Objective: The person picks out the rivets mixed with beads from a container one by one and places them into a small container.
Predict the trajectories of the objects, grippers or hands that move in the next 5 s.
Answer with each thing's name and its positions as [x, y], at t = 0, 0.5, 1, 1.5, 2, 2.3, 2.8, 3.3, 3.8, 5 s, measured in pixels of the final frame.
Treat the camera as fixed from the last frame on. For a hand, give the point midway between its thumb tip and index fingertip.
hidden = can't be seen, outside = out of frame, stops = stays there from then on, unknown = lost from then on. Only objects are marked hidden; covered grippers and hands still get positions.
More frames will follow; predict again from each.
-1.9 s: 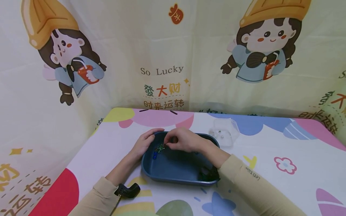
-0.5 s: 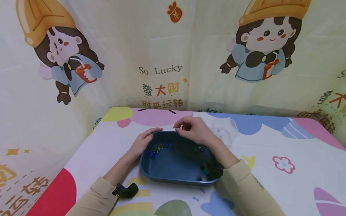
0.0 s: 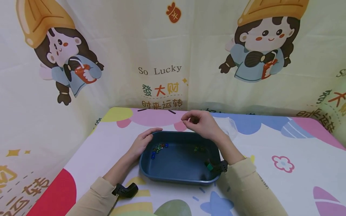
small metal rivet: [182, 121] [191, 115] [201, 112] [207, 112] [212, 112] [216, 113] [218, 114] hidden hidden hidden
right hand: [182, 123] [193, 117] [202, 113] [209, 112] [213, 113] [217, 114] [220, 115] [218, 114] [213, 111] [186, 119]

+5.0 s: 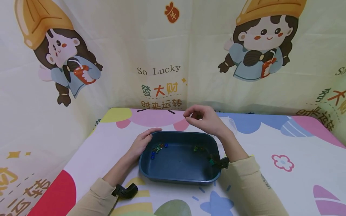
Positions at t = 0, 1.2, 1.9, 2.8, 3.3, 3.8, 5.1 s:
right hand: [185, 119] [170, 136] [163, 146] [160, 150] [160, 151] [162, 153] [164, 159]

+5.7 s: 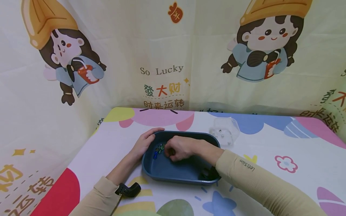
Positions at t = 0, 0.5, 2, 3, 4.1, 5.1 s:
small metal rivet: hidden [170, 152] [179, 132] [198, 115] [213, 116] [218, 118]
right hand: [168, 160] [168, 155] [178, 133] [198, 117] [214, 115] [220, 118]

